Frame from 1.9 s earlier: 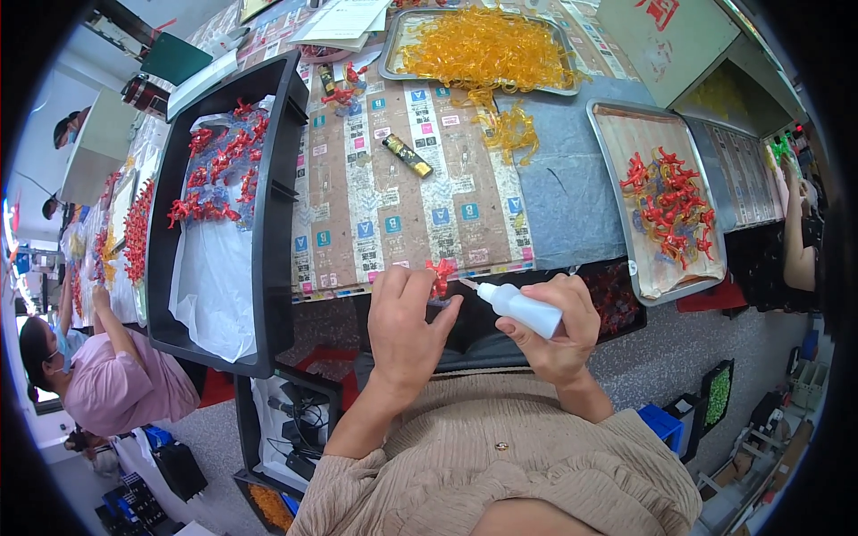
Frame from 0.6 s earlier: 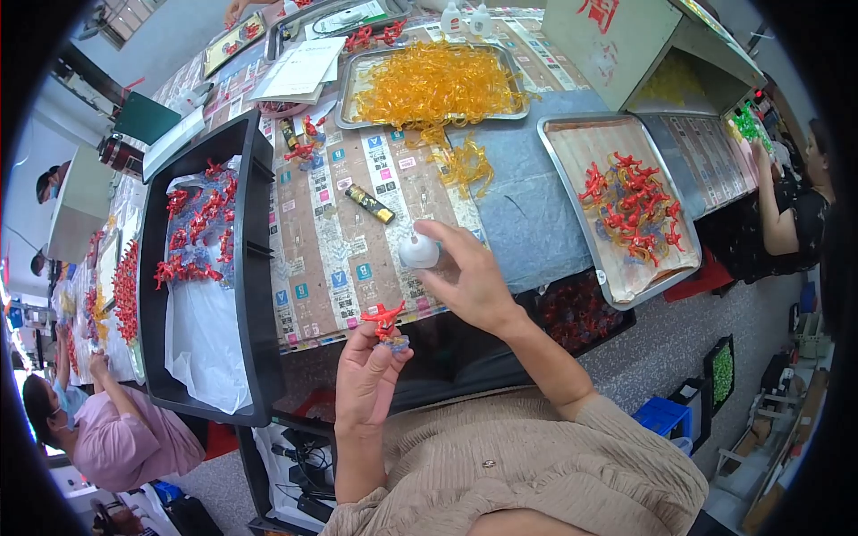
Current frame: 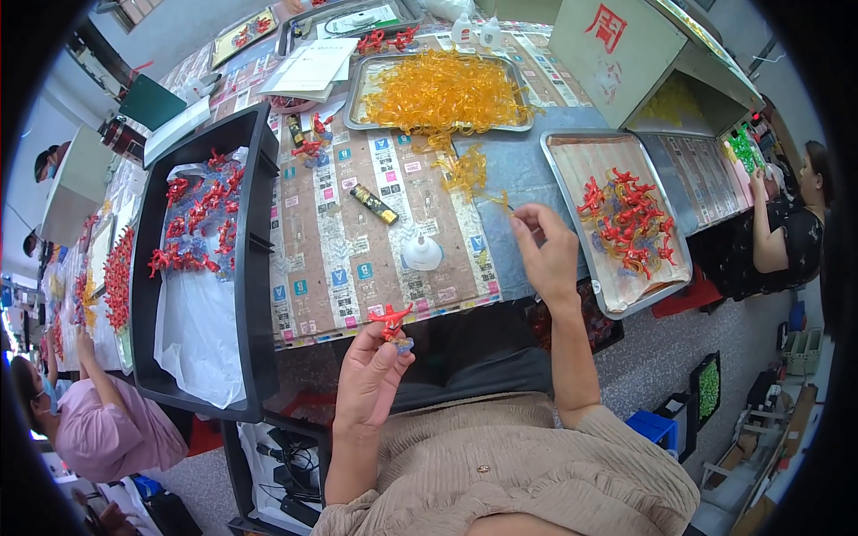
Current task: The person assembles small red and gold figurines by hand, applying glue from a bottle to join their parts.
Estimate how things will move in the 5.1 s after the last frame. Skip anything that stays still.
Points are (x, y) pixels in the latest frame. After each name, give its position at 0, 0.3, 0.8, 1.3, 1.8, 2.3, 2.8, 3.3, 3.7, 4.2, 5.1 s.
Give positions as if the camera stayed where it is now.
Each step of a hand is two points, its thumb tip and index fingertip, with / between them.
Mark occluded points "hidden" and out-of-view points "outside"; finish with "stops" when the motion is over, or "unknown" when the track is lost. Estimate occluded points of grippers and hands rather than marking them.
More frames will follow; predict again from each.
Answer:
red figurine with clear blue base: (394, 326) (402, 323) (404, 322) (430, 325) (447, 328) (450, 325) (456, 328) stops
translucent gold ribbon piece: (507, 206) (523, 212) (521, 206) (452, 321) (449, 337) (456, 334) (454, 337) (444, 340) stops
left hand: (389, 346)/(387, 324) (397, 344)/(396, 322) (397, 346)/(401, 317) (447, 358)/(432, 317) (461, 363)/(444, 327) (468, 355)/(450, 329) (473, 358)/(458, 333) (463, 355)/(453, 327) (462, 359)/(458, 331) stops
right hand: (516, 222)/(519, 213) (540, 219)/(544, 213) (530, 216)/(532, 211) (470, 337)/(465, 323) (471, 344)/(465, 330) (471, 341)/(470, 326) (473, 346)/(471, 332) (470, 345)/(468, 329) (470, 349)/(470, 336) stops

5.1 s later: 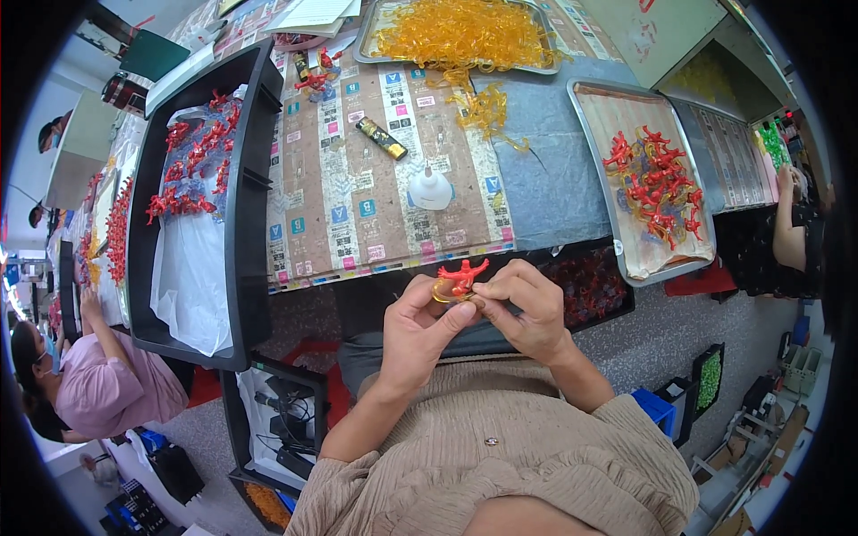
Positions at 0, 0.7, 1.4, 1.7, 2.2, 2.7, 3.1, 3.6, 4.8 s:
red figurine with clear blue base: (463, 280) (461, 285) (458, 292) (460, 290) (459, 290) (457, 290) (454, 293) stops
left hand: (470, 306)/(469, 283) (467, 311)/(464, 287) (464, 316)/(463, 295) (465, 313)/(463, 294) (464, 315)/(466, 293) (464, 316)/(463, 295) (461, 317)/(460, 296) (455, 317)/(457, 298) (453, 316)/(456, 297)
right hand: (475, 300)/(482, 289) (480, 304)/(482, 295) (471, 311)/(480, 302) (473, 309)/(481, 301) (472, 313)/(482, 304) (472, 316)/(483, 306) (470, 317)/(479, 306) stops

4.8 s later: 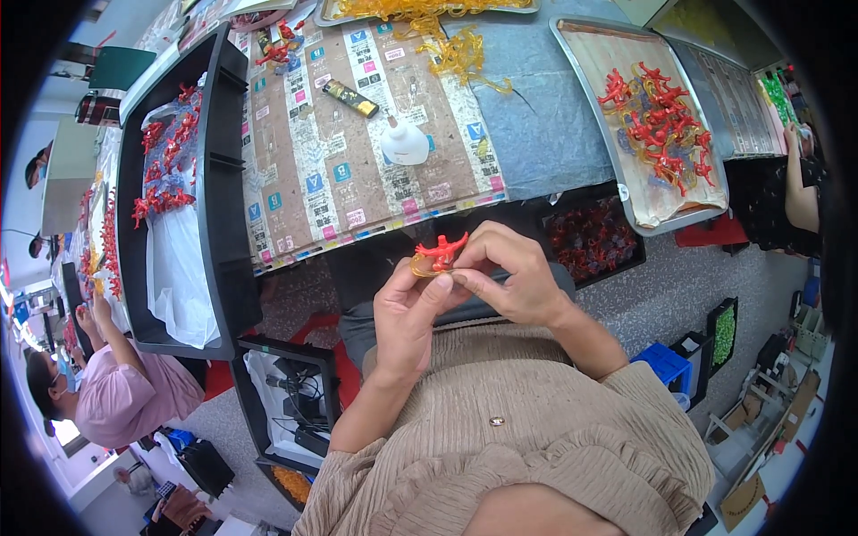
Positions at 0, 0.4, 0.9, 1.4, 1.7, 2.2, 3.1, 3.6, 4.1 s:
red figurine with clear blue base: (441, 255) (441, 253) (443, 254) (445, 256) (444, 253) (455, 249) (470, 244) (472, 256) (479, 253)
translucent gold ribbon piece: (428, 268) (429, 269) (432, 268) (432, 268) (431, 260) (455, 266) (475, 260) (471, 274) (475, 271)
left hand: (445, 278)/(447, 257) (451, 278)/(451, 254) (450, 279)/(448, 254) (448, 277)/(449, 258) (454, 274)/(438, 253) (457, 278)/(446, 241) (464, 271)/(463, 239) (473, 287)/(460, 260) (474, 281)/(470, 252)
right hand: (461, 275)/(467, 266) (460, 278)/(465, 265) (463, 275)/(468, 263) (460, 278)/(466, 267) (469, 269)/(471, 254) (458, 281)/(461, 269) (476, 267)/(484, 268) (464, 294)/(447, 249) (468, 285)/(454, 243)

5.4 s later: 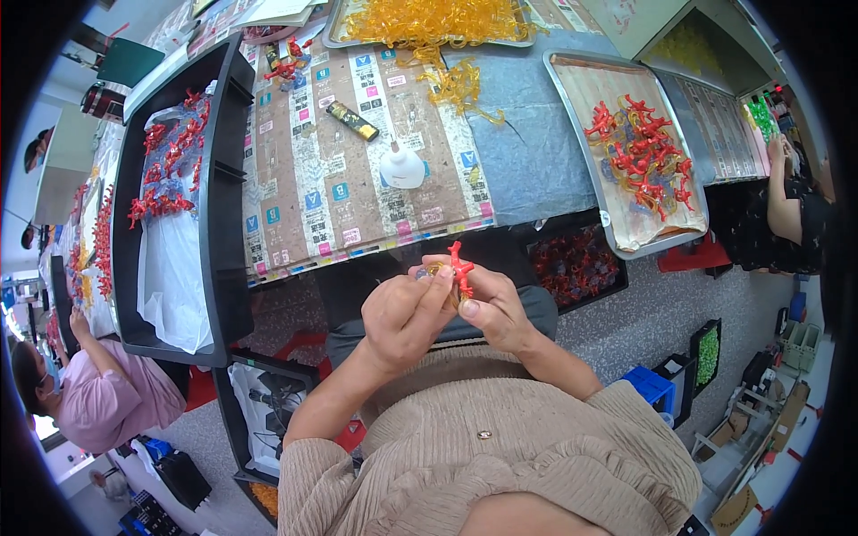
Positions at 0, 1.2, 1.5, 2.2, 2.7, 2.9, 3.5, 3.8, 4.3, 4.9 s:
red figurine with clear blue base: (459, 272) (451, 265) (450, 264) (454, 271) (445, 274) (418, 268) (396, 262) (415, 258) stops
white glue bottle: (401, 167) (401, 167) (401, 167) (401, 167) (401, 167) (401, 167) (497, 236) (508, 272) (506, 275) (500, 272)
translucent gold ribbon piece: (448, 284) (441, 276) (440, 275) (442, 282) (434, 286) (410, 280) (389, 274) (405, 269) stops
left hand: (451, 296)/(450, 272) (435, 270)/(450, 263) (435, 268)/(451, 262) (443, 289)/(453, 262) (437, 293)/(443, 268) (416, 289)/(421, 262) (400, 280)/(400, 257) (417, 278)/(415, 252) (421, 281)/(420, 259) (423, 280)/(419, 259)
right hand: (455, 304)/(430, 260) (472, 278)/(467, 285) (470, 279)/(467, 286) (470, 297)/(469, 289) (467, 283)/(467, 272) (454, 221)/(461, 194) (480, 259)/(490, 204) (486, 299)/(515, 251) (486, 299)/(507, 253) (482, 297)/(502, 252)

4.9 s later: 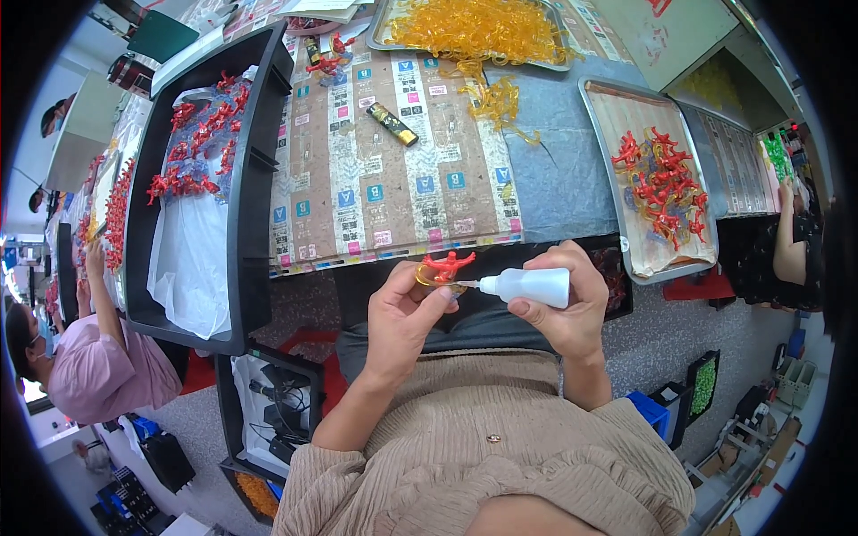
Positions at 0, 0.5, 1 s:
red figurine with clear blue base: (448, 269) (440, 272) (430, 268)
white glue bottle: (528, 287) (546, 281) (549, 264)
left hand: (449, 288)/(447, 267) (437, 290)/(439, 267) (425, 285)/(433, 264)
right hand: (508, 309)/(530, 268) (527, 300)/(547, 260) (537, 280)/(551, 248)

